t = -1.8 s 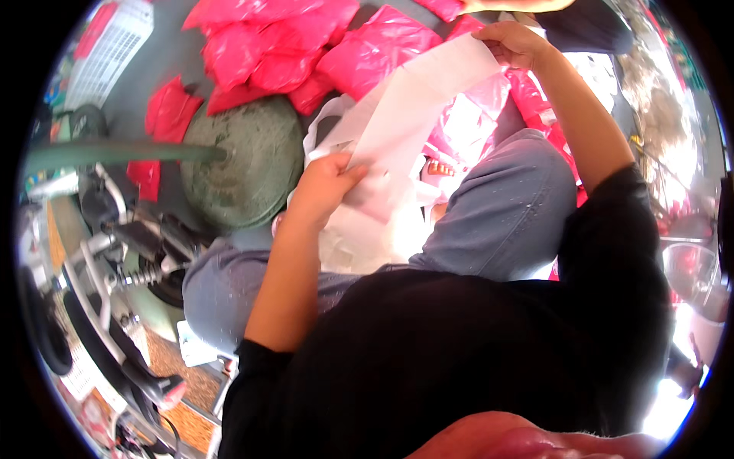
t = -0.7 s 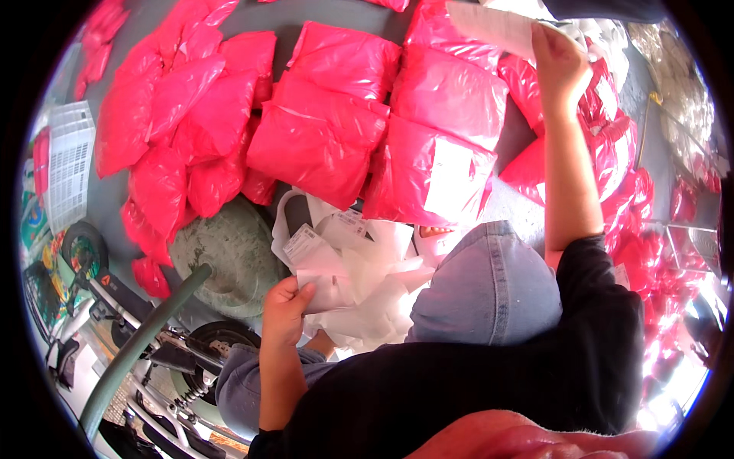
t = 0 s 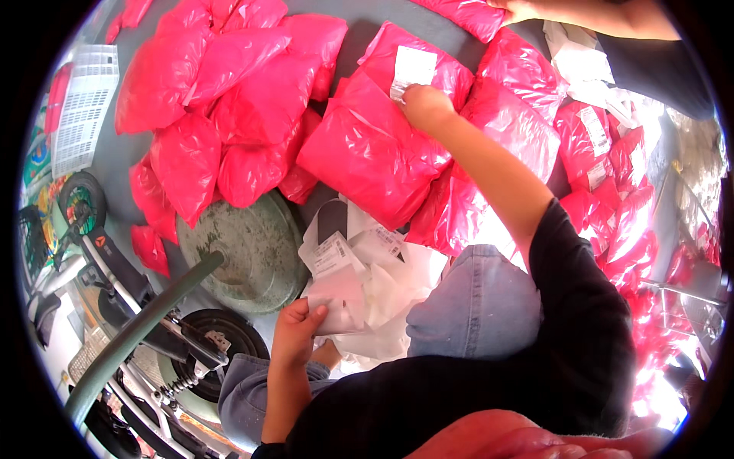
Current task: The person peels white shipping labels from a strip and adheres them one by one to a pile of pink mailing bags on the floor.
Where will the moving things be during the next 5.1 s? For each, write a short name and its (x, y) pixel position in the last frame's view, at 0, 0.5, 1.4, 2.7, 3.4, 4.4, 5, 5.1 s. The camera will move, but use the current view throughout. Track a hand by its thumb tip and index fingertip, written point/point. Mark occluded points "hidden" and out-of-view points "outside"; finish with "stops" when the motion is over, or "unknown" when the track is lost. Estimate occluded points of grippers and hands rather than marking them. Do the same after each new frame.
white label backing strip: (338, 293) (346, 313) (374, 437) (448, 286) (452, 241) (435, 231) (493, 221) (498, 216)
white shipping label: (333, 257) (325, 282) (371, 435) (492, 234) (507, 141) hidden hidden hidden
white shipping label: hidden hidden hidden hidden hidden (445, 156) (525, 146) (528, 138)
left hand: (324, 308)/(331, 300) (346, 337)/(356, 320) (369, 440)/(366, 426) (483, 214)/(473, 219) (410, 242)/(406, 262) (435, 141)/(431, 150) (469, 212)/(464, 236) (472, 213)/(467, 237)
right hand: (406, 100)/(410, 99) (425, 56)/(443, 40) outside/(434, 439) (517, 216)/(522, 210) (523, 126)/(528, 119) (455, 130)/(461, 122) (538, 123)/(540, 121) (538, 116)/(542, 113)

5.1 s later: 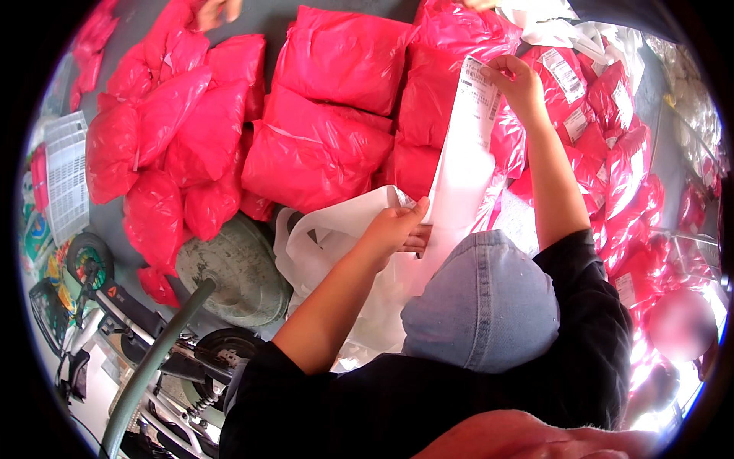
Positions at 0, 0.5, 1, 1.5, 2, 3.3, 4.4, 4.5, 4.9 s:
white label backing strip: (455, 195) (338, 241) (355, 238) (346, 202) (314, 167) (370, 263) (332, 184) (324, 167) (315, 215)
white shipping label: hidden (273, 217) (336, 171) (341, 122) (358, 52) hidden hidden hidden hidden
white shipping label: hidden hidden hidden hidden hidden (349, 209) (345, 91) (343, 61) (340, 50)
left hand: (422, 199)/(427, 223) (285, 249)/(286, 229) (336, 196)/(303, 130) (319, 120)/(326, 149) (261, 201)/(274, 217) (340, 190)/(342, 196) (318, 182)/(324, 193) (307, 187)/(316, 201) (253, 263)/(266, 270)
right hand: (483, 73)/(488, 69) (441, 99)/(467, 57) (342, 157)/(345, 141) (340, 87)/(345, 83) (358, 27)/(370, 19) (347, 173)/(348, 163) (352, 53)/(361, 50) (349, 30)/(359, 26) (352, 26)/(367, 0)

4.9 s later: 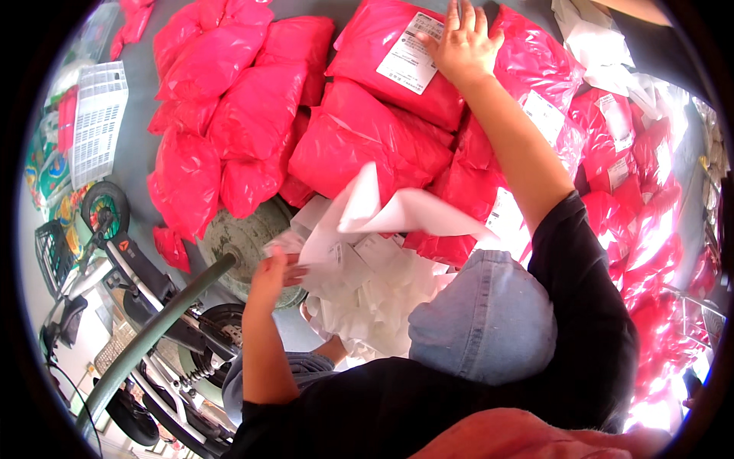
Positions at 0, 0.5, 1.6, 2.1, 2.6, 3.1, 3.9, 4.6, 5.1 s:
white label backing strip: (356, 212) (308, 183) (384, 207) (325, 199) (289, 337) outside (329, 323) (373, 166) (274, 246)
white shipping label: (413, 52) (435, 53) hidden hidden hidden hidden hidden hidden hidden
white shipping label: hidden (360, 213) (423, 125) (415, 42) (356, 112) hidden hidden hidden hidden
white shipping label: hidden hidden hidden hidden (267, 297) outside (312, 272) (431, 36) (413, 24)
left hand: (285, 249)/(295, 257) (325, 232)/(350, 200) (364, 155)/(366, 186) (284, 229)/(286, 225) (269, 312)/(224, 266) outside (309, 229)/(322, 229) (340, 147)/(345, 166) (253, 254)/(258, 245)
right hand: (430, 30)/(450, 8) (399, 164)/(397, 104) (450, 93)/(454, 88) (430, 16)/outside (320, 217)/(305, 143) outside (312, 219)/(320, 198) (443, 5)/(451, 1) (402, 11)/outside

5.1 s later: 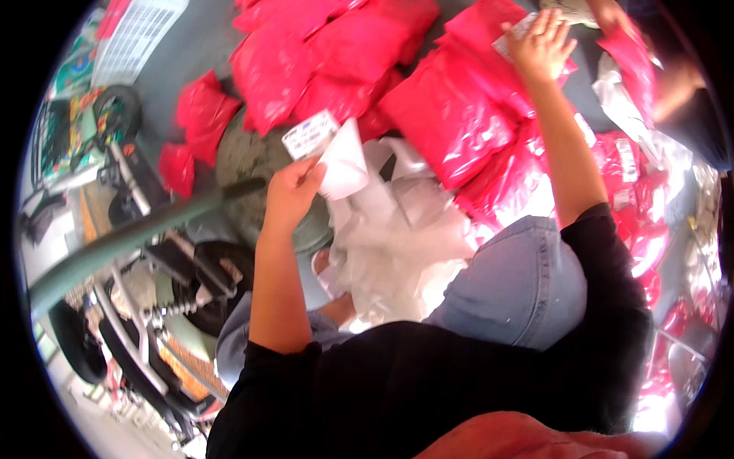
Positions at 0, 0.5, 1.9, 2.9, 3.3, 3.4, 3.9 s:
white label backing strip: (344, 166) (344, 263) (493, 246) (420, 277) (423, 363) (434, 371) (423, 332)
white shipping label: (518, 37) (524, 76) stops
white shipping label: (310, 134) (261, 274) (561, 217) (589, 150) (607, 286) stops
white shipping label: hidden hidden hidden (394, 233) (449, 314) (453, 326) (436, 279)
left hand: (322, 167)/(323, 163) (289, 257)/(294, 237) (536, 195)/(521, 206) (393, 257)/(403, 242) (418, 320)/(427, 282) (434, 331)/(426, 278) (436, 260)/(430, 257)
right hand: (505, 25)/(545, 12) (500, 23)/(505, 11) (565, 189)/(566, 185) (552, 133)/(583, 119) (486, 299)/(468, 250) (460, 319)/(450, 295) (453, 257)/(455, 246)

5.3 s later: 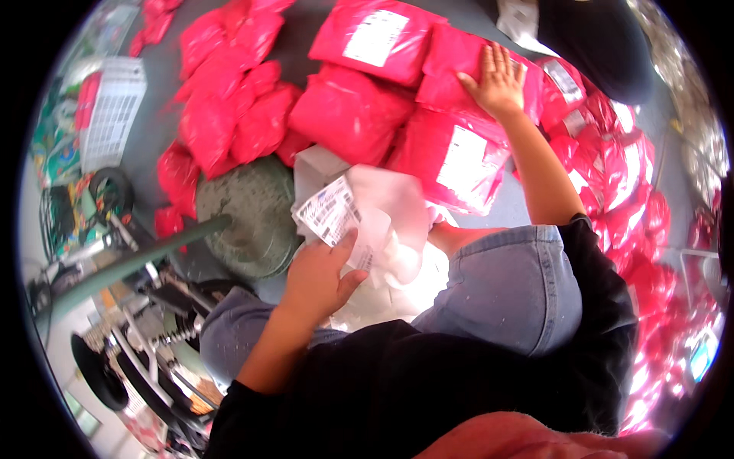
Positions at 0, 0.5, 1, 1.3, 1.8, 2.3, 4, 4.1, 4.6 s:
white label backing strip: (384, 218) (330, 342) (331, 302) (373, 246) (469, 161) (343, 218) (357, 291) (358, 242) (326, 139)
white shipping label: (333, 215) (302, 308) (304, 251) (373, 170) (507, 75) (505, 63) hidden hidden hidden
white shipping label: hidden hidden hidden hidden (378, 179) (299, 172) (332, 203) (363, 123) (367, 36)
left hand: (367, 271)/(354, 243) (315, 316)/(327, 302) (300, 231)/(303, 202) (359, 159)/(368, 160) (439, 145)/(441, 183) (344, 231)/(343, 224) (325, 258)/(335, 249) (336, 231)/(343, 227) (309, 157)/(307, 160)
right hand: (462, 73)/(492, 45) (295, 282)/(271, 242) (289, 203)/(290, 190) (372, 130)/(371, 119) (512, 49)/(516, 47) (465, 69)/(497, 37) (320, 148)/(328, 131) (363, 74)/(369, 72) (372, 7)/(377, 9)

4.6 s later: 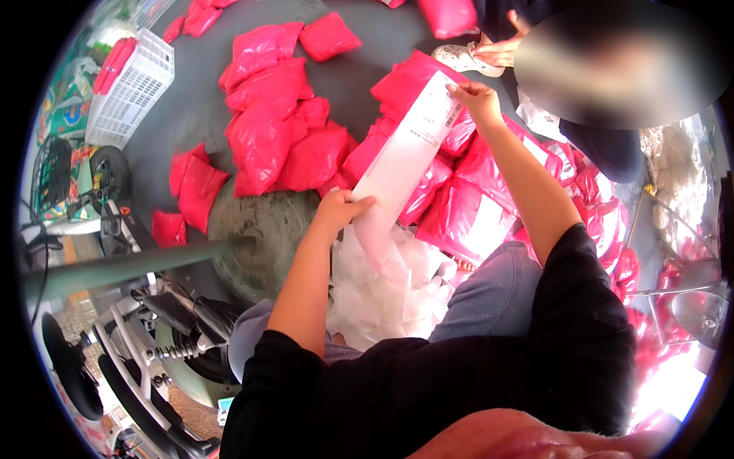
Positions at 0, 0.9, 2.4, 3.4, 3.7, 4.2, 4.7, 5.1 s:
white label backing strip: (388, 189) (356, 217) (432, 300) (403, 277) (391, 268) (369, 256) (361, 261) (363, 260)
white shipping label: (435, 110) (444, 93) hidden hidden hidden hidden hidden hidden
white shipping label: hidden (295, 182) (453, 278) (401, 224) (382, 203) (395, 262) (393, 264) (399, 268)
left hand: (371, 202)/(364, 205) (318, 192)/(310, 201) (451, 289)/(447, 281) (402, 261)/(400, 250) (387, 252)/(384, 244) (402, 268)/(396, 264) (405, 269)/(399, 272) (411, 275)/(401, 275)
right hand: (447, 88)/(447, 89) (413, 90)/(430, 77) (465, 259)/(466, 255) (426, 183)/(435, 164) (430, 199)/(421, 191) (398, 269)/(391, 254) (398, 267)/(395, 258) (406, 269)/(398, 263)

